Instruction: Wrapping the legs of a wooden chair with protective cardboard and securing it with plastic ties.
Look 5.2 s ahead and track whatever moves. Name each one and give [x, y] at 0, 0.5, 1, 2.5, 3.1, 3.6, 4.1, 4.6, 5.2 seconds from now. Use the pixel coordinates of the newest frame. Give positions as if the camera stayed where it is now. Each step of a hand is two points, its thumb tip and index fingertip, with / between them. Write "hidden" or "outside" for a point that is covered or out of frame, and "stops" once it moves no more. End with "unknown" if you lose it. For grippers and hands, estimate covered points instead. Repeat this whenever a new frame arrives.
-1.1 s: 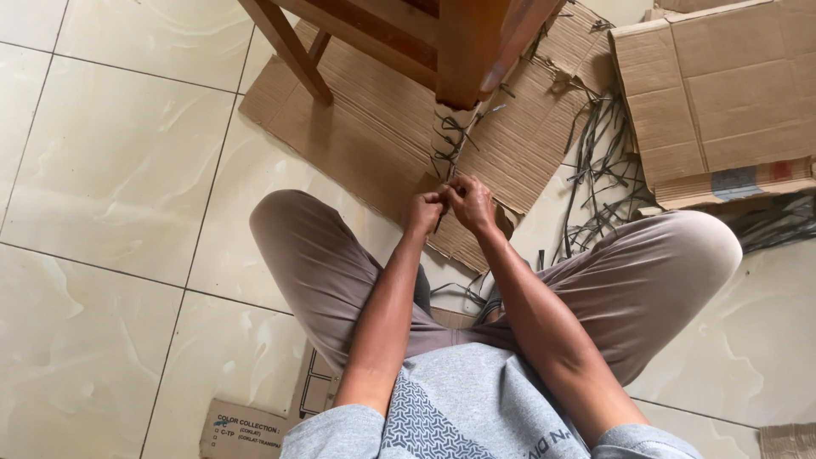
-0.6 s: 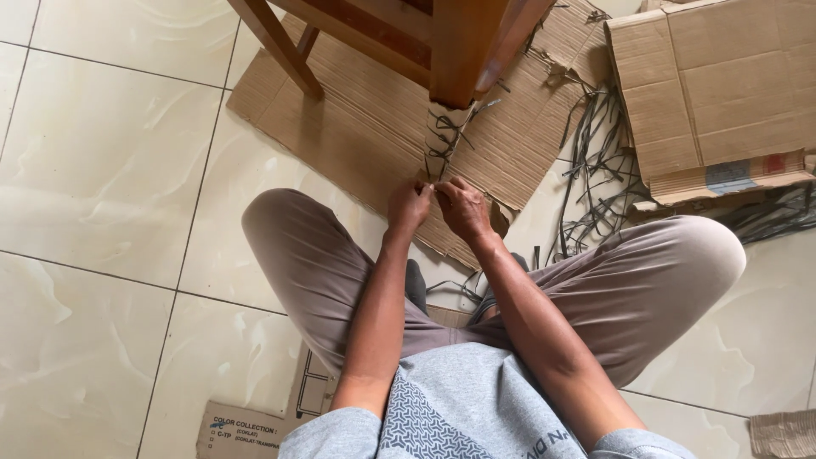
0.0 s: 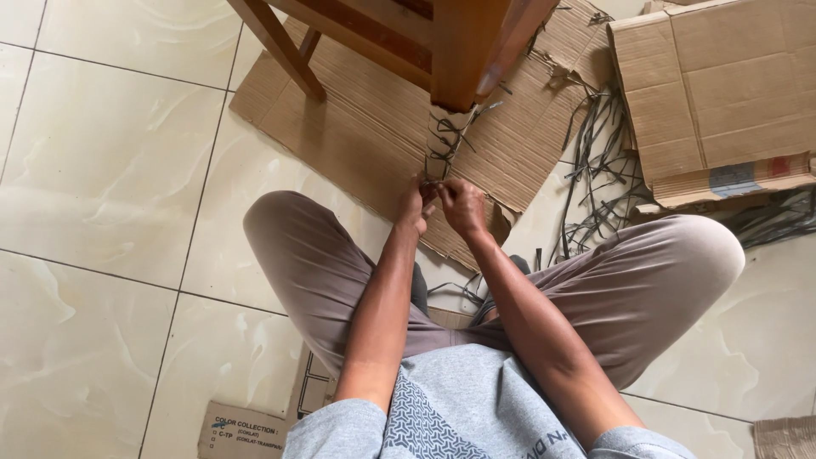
left hand: [419, 172]/[428, 182] [425, 177]/[434, 186] [432, 187]/[428, 189] [430, 195]/[438, 191] [432, 176]/[433, 180] [438, 179]/[435, 178] [439, 181]/[438, 183] [435, 185]/[432, 181] [429, 170]/[431, 171]

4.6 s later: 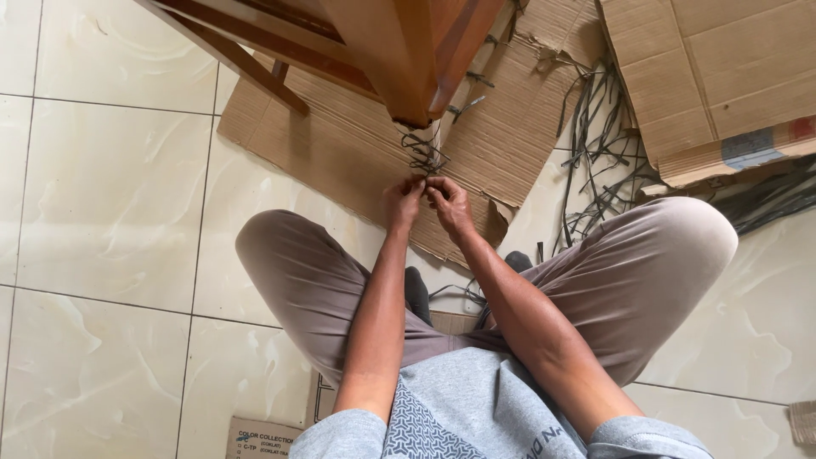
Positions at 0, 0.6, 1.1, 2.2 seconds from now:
black plastic tie: [426, 181] [429, 178] [430, 190] [461, 181]
left hand: [425, 184]/[422, 180] [415, 171]/[417, 171] [419, 171]/[419, 170] [454, 192]/[444, 192]
right hand: [427, 188]/[425, 179] [438, 190]/[439, 191] [426, 200]/[430, 199] [498, 201]/[497, 197]

